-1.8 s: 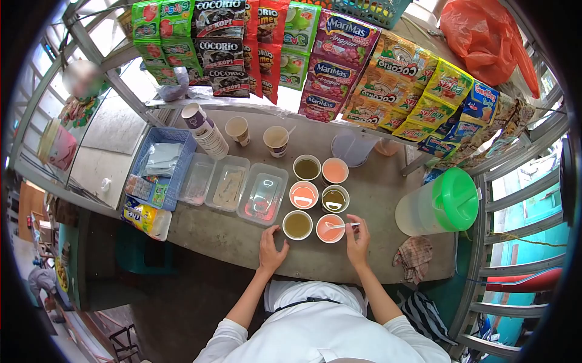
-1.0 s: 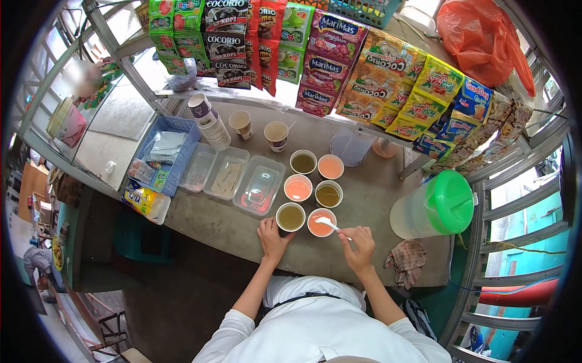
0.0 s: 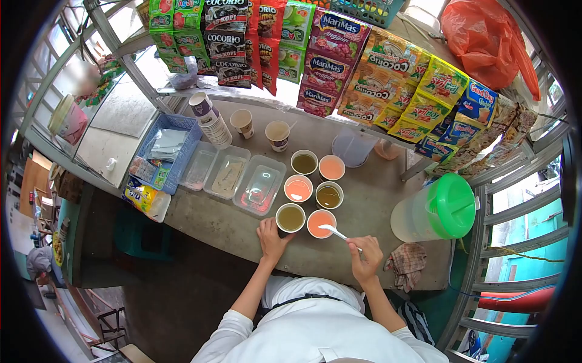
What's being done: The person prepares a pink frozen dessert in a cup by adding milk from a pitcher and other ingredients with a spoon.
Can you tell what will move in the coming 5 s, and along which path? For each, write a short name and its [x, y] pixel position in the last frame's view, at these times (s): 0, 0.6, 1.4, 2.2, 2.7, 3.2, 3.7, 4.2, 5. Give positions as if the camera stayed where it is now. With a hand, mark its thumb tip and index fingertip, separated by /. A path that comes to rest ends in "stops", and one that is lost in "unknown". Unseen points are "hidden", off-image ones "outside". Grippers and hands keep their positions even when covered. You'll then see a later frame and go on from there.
white plastic spoon: [337, 233] [339, 236] [436, 265] [412, 274] [399, 273] [412, 277] [409, 281] [409, 272] [337, 279]
brown checkered cloth: [406, 264] [406, 264] [406, 264] [407, 269] [400, 267] [398, 273] [402, 271] [403, 270] [400, 265]
left hand: [293, 233]/[279, 219] [295, 232]/[278, 219] [328, 261]/[324, 251] [397, 259]/[395, 258] [381, 269]/[384, 263] [383, 272]/[386, 263] [386, 271]/[389, 263] [392, 272]/[394, 264] [304, 282]/[309, 282]
right hand: [349, 244]/[350, 242] [352, 245]/[351, 244] [454, 278]/[447, 274] [422, 283]/[420, 275] [408, 281]/[406, 274] [422, 286]/[421, 280] [420, 287]/[417, 284] [422, 283]/[421, 275] [359, 291]/[357, 283]

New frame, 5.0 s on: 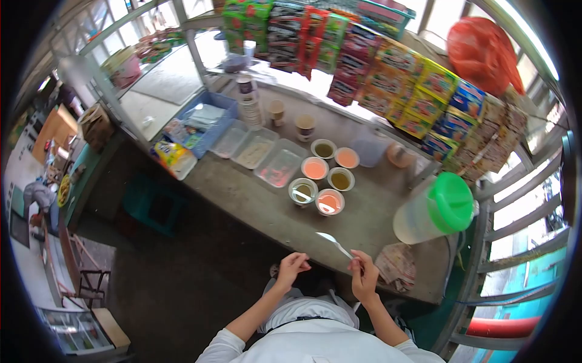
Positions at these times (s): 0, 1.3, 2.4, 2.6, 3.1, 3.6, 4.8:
white plastic spoon: [336, 244] [254, 74] [257, 67] [256, 68] [253, 68] [260, 68] [256, 56]
purple and white paper cup: [245, 84] [245, 84] [246, 86] [246, 86] [246, 86] [246, 86] [244, 73]
left hand: [303, 255]/[307, 258] [250, 110]/[233, 97] [253, 113]/[250, 95] stops
right hand: [356, 261]/[354, 252] [239, 94]/[255, 82] [241, 90]/[257, 63] [242, 90]/[255, 62] [241, 92]/[252, 62] [236, 89]/[250, 74] [232, 77]/[248, 63]

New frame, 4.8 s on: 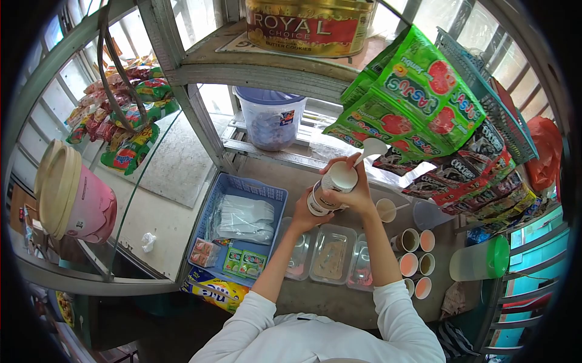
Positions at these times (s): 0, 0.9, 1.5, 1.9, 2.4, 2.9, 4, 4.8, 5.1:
white plastic spoon: [363, 156] [390, 265] [370, 305] [387, 346] [376, 348] [351, 336] [294, 334] [239, 327] [211, 328]
brown checkered cloth: [454, 300] [454, 300] [454, 300] [454, 300] [437, 304] [443, 307] [406, 317] [338, 323] [300, 330]
purple and white paper cup: [337, 182] [349, 292] [343, 338] [386, 362] [380, 361] [360, 351] [307, 351] [254, 345] [234, 342]
left hand: [333, 217]/[319, 186] [340, 311]/[336, 272] [346, 354]/[352, 320] outside/[390, 344] outside/[376, 347] outside/[354, 339] [305, 362]/[301, 333] [267, 360]/[255, 328] [256, 352]/[226, 324]
right hand: [323, 195]/[345, 167] [374, 275]/[356, 263] [365, 319]/[354, 321] [415, 331]/[413, 329] [425, 306]/[436, 297] [445, 309]/[451, 300] [405, 314]/[409, 303] [335, 318]/[343, 306] [298, 320]/[303, 309]

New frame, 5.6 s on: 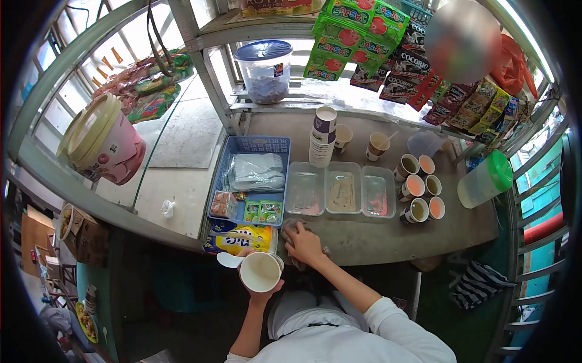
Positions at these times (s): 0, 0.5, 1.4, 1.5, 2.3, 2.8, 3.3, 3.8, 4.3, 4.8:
white plastic spoon: [238, 261] [240, 260] [254, 258] [262, 254] [421, 238] [444, 230] [444, 226] [416, 210] [363, 209] [346, 206]
brown checkered cloth: [296, 240] [303, 261] [332, 279] [344, 274] [467, 247] [484, 223] [482, 228] stops
purple and white paper cup: [261, 271] [266, 268] [279, 262] [286, 261] [430, 248] [452, 237] [454, 237] [427, 227] [376, 227] [357, 224]
left hand: [286, 281]/[251, 255] [294, 277]/[255, 252] [303, 269]/[270, 248] [308, 268]/[277, 247] [440, 258]/[426, 233] [459, 245]/[448, 223] [460, 246]/[454, 221] [438, 243]/[431, 213] [387, 249]/[384, 213] [367, 247]/[365, 210]
right hand: [288, 245]/[287, 230] [293, 256]/[289, 246] [331, 274]/[330, 261] [345, 270]/[347, 257] [470, 248]/[473, 239] [482, 221]/[494, 210] [467, 223]/[479, 208] [448, 218]/[451, 202] [388, 219]/[379, 213] [365, 212]/[358, 209]

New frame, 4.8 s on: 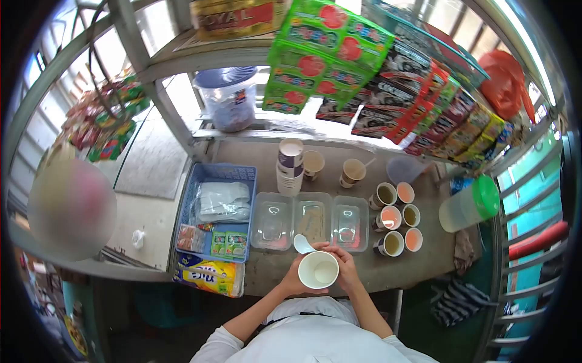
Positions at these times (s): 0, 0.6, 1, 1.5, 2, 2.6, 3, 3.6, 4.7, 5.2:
white plastic spoon: [309, 249] [304, 244] [333, 229] [341, 244] [344, 248] [336, 249] [334, 251] [316, 228] [286, 217] [292, 217]
left hand: [329, 293]/[328, 256] [328, 281]/[322, 247] [323, 276]/[313, 248] [325, 277]/[313, 249] [263, 249]/[268, 253] [264, 245]/[267, 247] stops
right hand: [331, 254]/[324, 249] [327, 240]/[320, 238] [354, 229]/[347, 227] [367, 225]/[349, 230] [370, 231]/[352, 235] [359, 233]/[342, 237] [358, 234]/[341, 239] [335, 219]/[322, 224] [292, 198]/[288, 209] [302, 197]/[296, 208]

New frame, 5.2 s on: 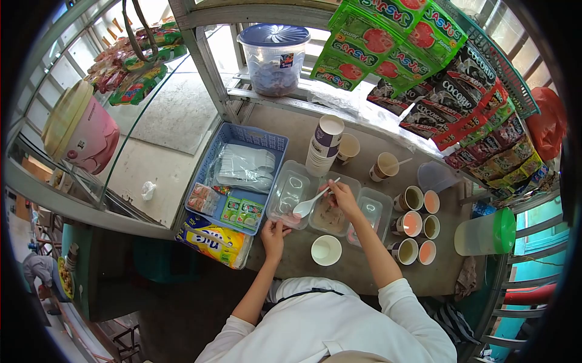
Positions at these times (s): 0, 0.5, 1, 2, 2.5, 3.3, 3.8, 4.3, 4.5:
white plastic spoon: [315, 199] [332, 206] [334, 208] [312, 207] [309, 204] [306, 208] [297, 220] [304, 209] [306, 207]
purple and white paper cup: [326, 250] [326, 250] [326, 250] [287, 237] [281, 235] stops
left hand: [279, 220]/[282, 220] [280, 220]/[284, 223] [332, 268]/[319, 236] [300, 246]/[280, 227] [293, 244]/[272, 226] [291, 245]/[270, 225] [291, 244]/[270, 223] stops
right hand: [330, 180]/[321, 190] [354, 187]/[342, 196] [356, 192]/[344, 200] [331, 195]/[321, 202] [319, 188]/[314, 195] [319, 193]/[314, 198] [317, 199]/[307, 208] [317, 194]/[311, 201] [323, 190]/[314, 199]

